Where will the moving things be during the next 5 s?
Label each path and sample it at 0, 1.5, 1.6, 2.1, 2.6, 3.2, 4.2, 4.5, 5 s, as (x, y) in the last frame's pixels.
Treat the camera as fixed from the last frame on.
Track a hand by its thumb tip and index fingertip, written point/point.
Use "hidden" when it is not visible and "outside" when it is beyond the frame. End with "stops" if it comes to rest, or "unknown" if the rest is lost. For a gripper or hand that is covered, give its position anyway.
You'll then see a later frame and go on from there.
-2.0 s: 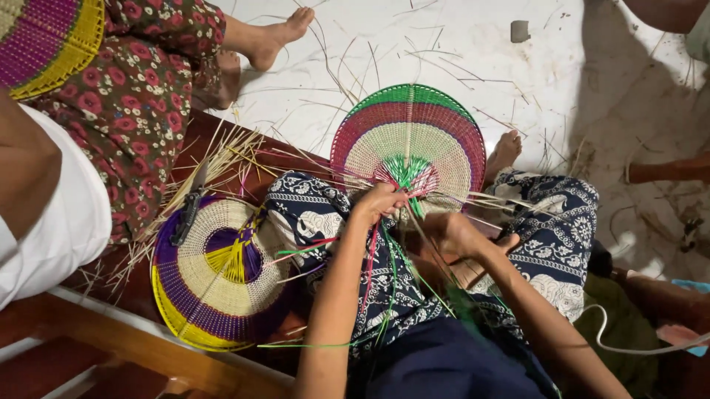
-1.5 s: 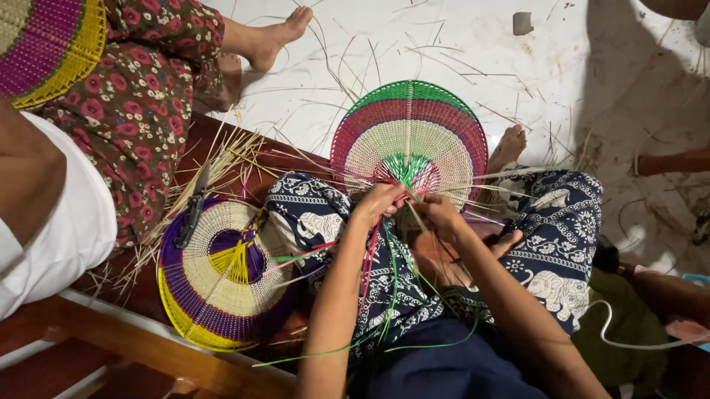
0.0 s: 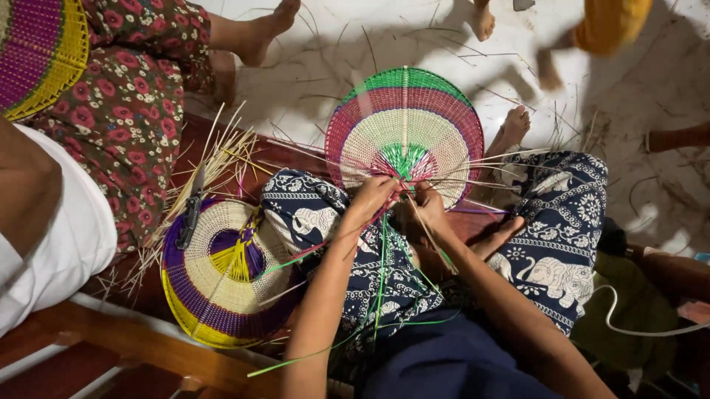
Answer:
left hand: (398, 184)/(401, 191) (392, 189)/(395, 194) (392, 192)/(390, 199) (446, 190)/(433, 203) (385, 179)/(381, 168) (380, 165)/(372, 166) (390, 172)/(391, 185) (411, 199)/(407, 208) (422, 229)/(418, 236)
right hand: (402, 201)/(403, 189) (393, 188)/(398, 200) (392, 189)/(398, 198) (404, 185)/(410, 188) (392, 187)/(398, 197) (400, 179)/(401, 189) (398, 180)/(396, 188) (396, 185)/(395, 191) (400, 198)/(401, 197)

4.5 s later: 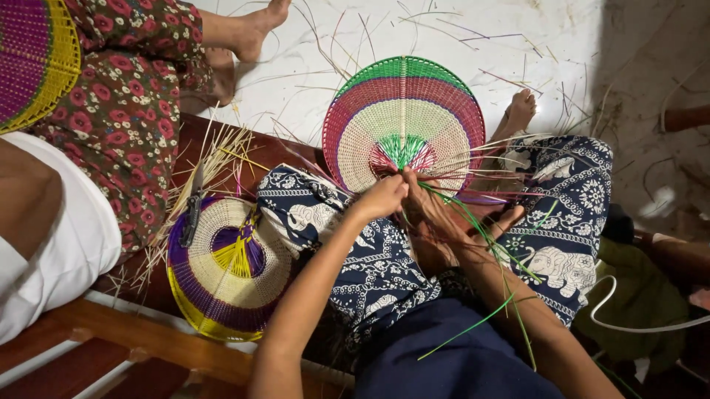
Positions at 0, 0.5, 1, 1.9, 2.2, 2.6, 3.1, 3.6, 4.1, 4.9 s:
left hand: (411, 191)/(407, 201) (423, 221)/(419, 228) (416, 234)/(407, 239) (388, 207)/(419, 178) (371, 262)/(370, 255) (328, 255)/(336, 196) (404, 202)/(381, 173) (411, 212)/(396, 213) (405, 205)/(404, 206) (394, 190)/(380, 173)
right hand: (398, 176)/(398, 183) (401, 191)/(403, 189) (406, 192)/(409, 195) (403, 195)/(402, 199) (405, 192)/(406, 198) (407, 191)/(408, 199) (406, 187)/(413, 195) (406, 187)/(413, 195) (408, 187)/(419, 196) (404, 180)/(412, 189)

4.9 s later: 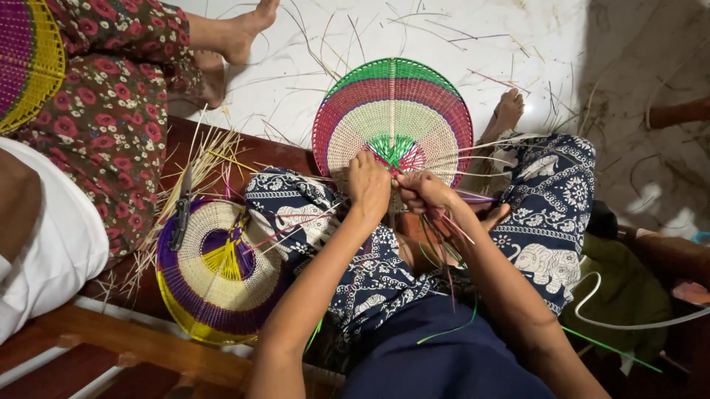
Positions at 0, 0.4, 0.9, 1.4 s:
left hand: (386, 188)/(372, 172) (402, 189)/(392, 192) (389, 185)/(388, 194) (384, 182)/(382, 193)

